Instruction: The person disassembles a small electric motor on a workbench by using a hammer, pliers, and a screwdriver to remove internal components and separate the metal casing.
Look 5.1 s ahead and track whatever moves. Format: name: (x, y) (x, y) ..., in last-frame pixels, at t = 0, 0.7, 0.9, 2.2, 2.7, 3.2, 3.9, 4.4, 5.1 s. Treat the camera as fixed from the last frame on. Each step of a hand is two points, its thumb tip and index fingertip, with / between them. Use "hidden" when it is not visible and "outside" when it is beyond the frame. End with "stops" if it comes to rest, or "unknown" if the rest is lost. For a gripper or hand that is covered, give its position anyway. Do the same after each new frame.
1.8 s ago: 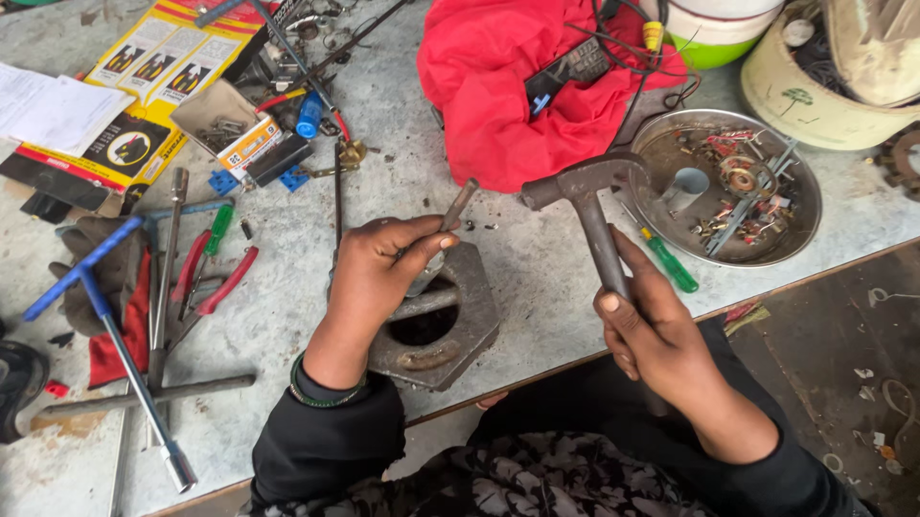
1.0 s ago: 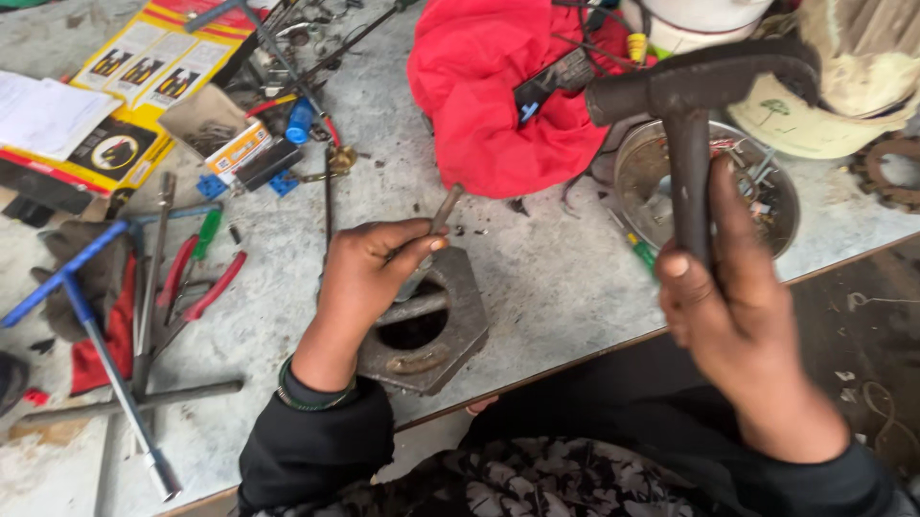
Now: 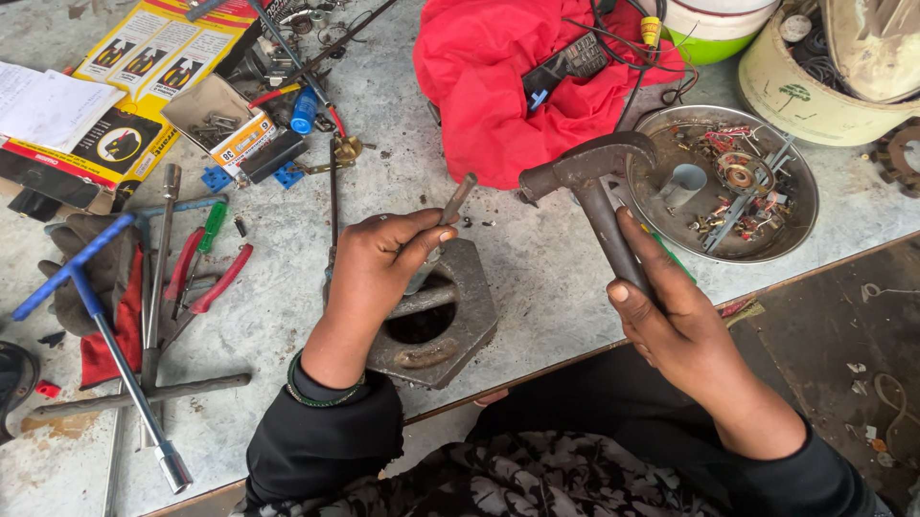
claw hammer: (604, 223) (589, 228) (635, 172) (864, 113) (550, 253) stops
metal punch: (448, 215) (449, 212) (449, 212) (429, 202) (390, 179) (301, 179) (388, 179) (413, 221) (413, 219)
small silver electric motor: (420, 274) (420, 274) (420, 274) (420, 274) (420, 274) (405, 275) (490, 223) (506, 224) (540, 256)
left hand: (448, 234)/(445, 215) (448, 234)/(445, 213) (448, 236)/(446, 215) (428, 232)/(425, 215) (403, 213)/(409, 199) (328, 198)/(333, 174) (387, 206)/(403, 208) (429, 254)/(424, 250) (417, 239)/(419, 244)
right hand: (612, 296)/(622, 220) (603, 292)/(609, 220) (669, 244)/(692, 168) (815, 166)/(784, 194) (572, 287)/(555, 245) (389, 294)/(404, 243) (512, 211)/(498, 194) (535, 216)/(511, 192) (573, 247)/(530, 216)

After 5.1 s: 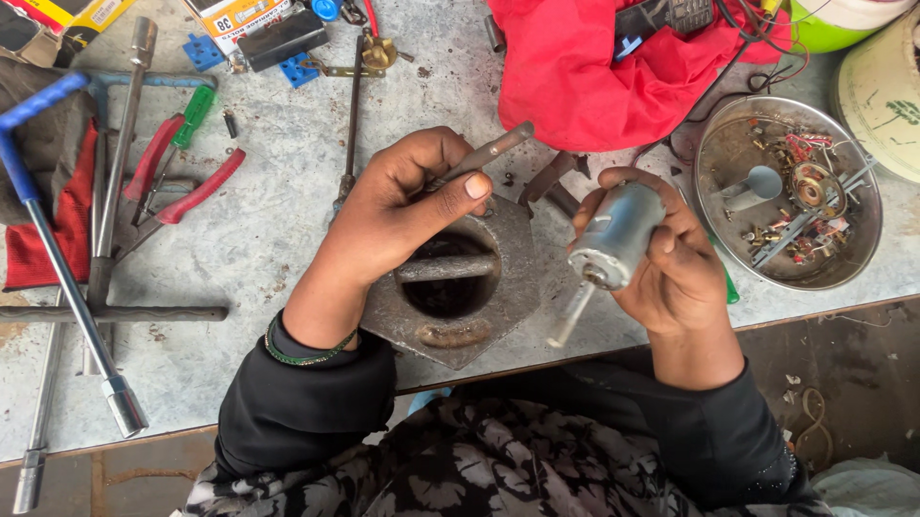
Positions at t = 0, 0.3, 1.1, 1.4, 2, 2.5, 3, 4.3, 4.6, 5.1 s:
metal punch: (477, 158) (471, 158) (486, 142) (486, 144) (471, 125) (375, 231) (431, 265) (369, 294) (320, 302) (321, 318)
small silver electric motor: (617, 236) (611, 242) (483, 295) (460, 307) (462, 302) (451, 301) (451, 301) (437, 298) (433, 297) (423, 298)
left hand: (481, 186)/(475, 191) (473, 180)/(472, 193) (471, 166)/(494, 173) (472, 169)/(491, 170) (467, 169)/(490, 139) (410, 253)/(417, 218) (468, 287)/(474, 270) (435, 290)/(430, 267) (396, 290)/(389, 272) (391, 305)/(380, 283)
right hand: (671, 237)/(610, 183) (664, 245)/(601, 193) (474, 331)/(470, 269) (444, 338)/(453, 282) (458, 338)/(463, 268) (515, 330)/(543, 251) (581, 280)/(602, 234) (574, 282)/(587, 241) (571, 282)/(585, 247) (564, 283)/(577, 249)

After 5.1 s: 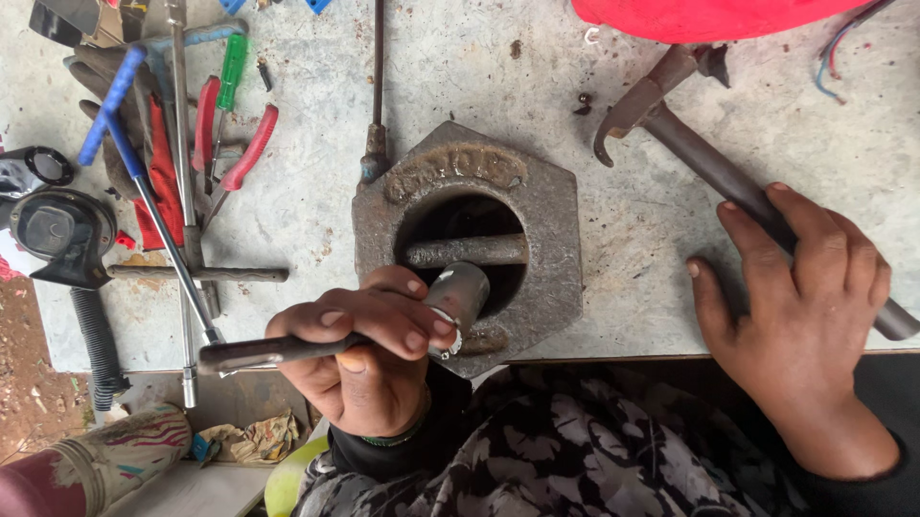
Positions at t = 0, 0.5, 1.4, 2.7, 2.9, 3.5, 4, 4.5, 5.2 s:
metal punch: (299, 349) (355, 305) (711, 238) stops
small silver electric motor: (451, 304) (471, 307) (443, 287) (524, 309) (539, 320) (568, 324) (562, 325) (555, 324) (548, 320)
green-handled screwdriver with yellow collar: outside outside outside (570, 383) (581, 395) (636, 407) (675, 417) (584, 354) (593, 390)
left hand: (350, 358)/(346, 324) (402, 352)/(396, 312) (498, 348)/(428, 290) (546, 376)/(528, 314) (553, 364)/(534, 317) (542, 376)/(536, 303) (528, 373)/(548, 300) (521, 375)/(562, 303) (518, 377)/(557, 307)
right hand: (703, 266)/(734, 221) (708, 285)/(752, 230) (898, 283)/(911, 254) (615, 424)/(600, 361) (625, 432)/(612, 373) (737, 463)/(672, 395) (793, 503)/(675, 392) (780, 382)/(639, 329) (713, 498)/(647, 385)

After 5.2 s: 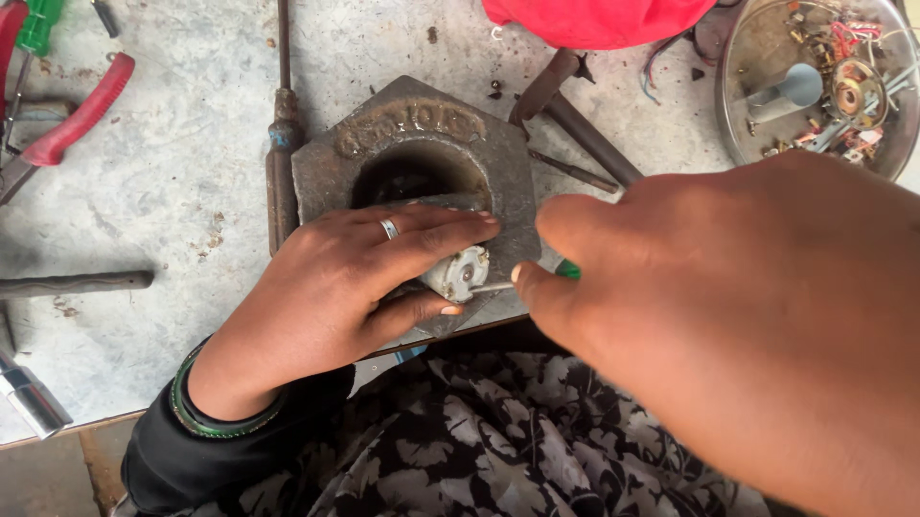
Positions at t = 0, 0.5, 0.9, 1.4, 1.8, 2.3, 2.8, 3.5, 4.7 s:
small silver electric motor: (457, 271) (464, 273) (448, 272) (443, 269) (440, 272) (446, 280) (458, 274) (451, 278) (423, 187)
green-handled screwdriver with yellow collar: (561, 271) hidden hidden hidden (845, 380) (656, 348) (527, 308) (491, 300) (696, 115)
left hand: (457, 318)/(494, 228) (457, 315)/(495, 234) (451, 310)/(480, 231) (460, 308)/(464, 230) (455, 303)/(467, 232) (461, 315)/(473, 242) (465, 314)/(498, 228) (473, 307)/(489, 237) (467, 254)/(448, 161)
right hand: (641, 345)/(566, 288) (770, 453)/(798, 439) (791, 514)/outside (774, 468)/(803, 486) (756, 427)/(796, 452) (658, 386)/(642, 342) (571, 370)/(527, 304) (625, 353)/(515, 296) (611, 163)/(614, 119)

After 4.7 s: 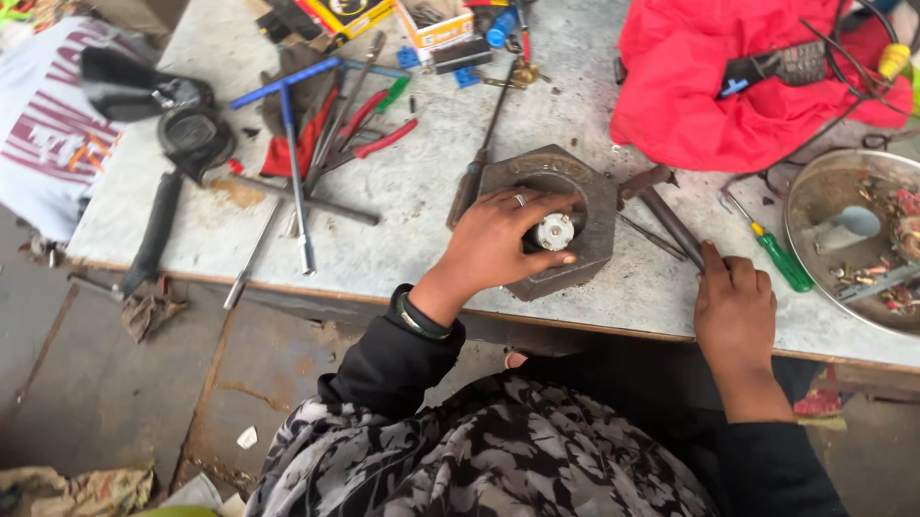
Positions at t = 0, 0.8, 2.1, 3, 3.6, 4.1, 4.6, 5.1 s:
small silver electric motor: (553, 231) (527, 220) (515, 222) (511, 217) (508, 217) (508, 218) (506, 221) (500, 215)
long wooden-handled screwdriver: (483, 148) (475, 148) (345, 171) (505, 195) (657, 267) (680, 282) (627, 264) (788, 401)
left hand: (571, 264)/(576, 199) (441, 210)/(454, 177) (110, 213)/(178, 106) (386, 171)/(209, 108) (650, 310)/(421, 148) (636, 354)/(503, 179) (581, 319)/(448, 192) (725, 411)/outside
right hand: (701, 280)/(706, 244) (694, 290)/(706, 256) (535, 251)/(562, 215) (535, 256)/(561, 209) (532, 256)/(563, 214) (539, 256)/(562, 214) (540, 259)/(561, 215) (534, 259)/(542, 223)

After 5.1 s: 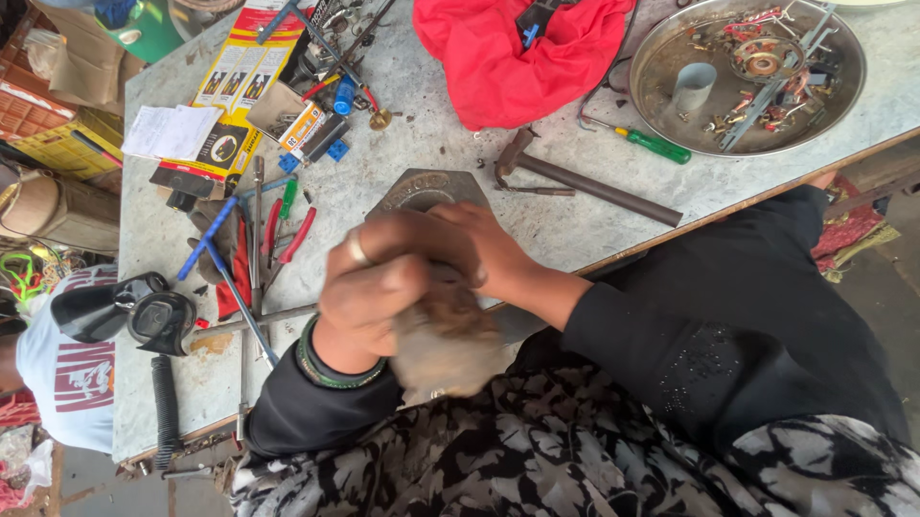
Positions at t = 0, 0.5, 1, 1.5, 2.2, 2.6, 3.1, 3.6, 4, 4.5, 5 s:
claw hammer: (579, 182) (579, 182) (579, 182) (579, 182) (579, 182) (562, 161) (610, 149) hidden outside hidden hidden
small silver electric motor: (423, 239) (416, 238) (404, 246) (408, 247) (421, 242) hidden hidden hidden hidden hidden hidden
long wooden-handled screwdriver: (438, 309) (322, 263) (239, 373) (218, 375) (249, 363) (260, 342) (349, 250) (391, 214) (369, 206) (410, 205) (342, 240)
left hand: (479, 330)/(452, 273) (281, 284)/(227, 232) (172, 502)/(181, 381) (132, 487)/(166, 386) (248, 442)/(206, 348) (340, 286)/(270, 273) (412, 241)/(332, 209) (440, 213)/(377, 183) (418, 194)/(349, 175) (453, 204)/(400, 180) (398, 222)/(328, 203)
right hand: (430, 267)/(419, 235) (424, 267)/(412, 216) (422, 270)/(397, 221) (425, 273)/(401, 224) (431, 276)/(422, 216) (597, 201)/(599, 161) (633, 236)/(633, 203) outside outside outside unknown

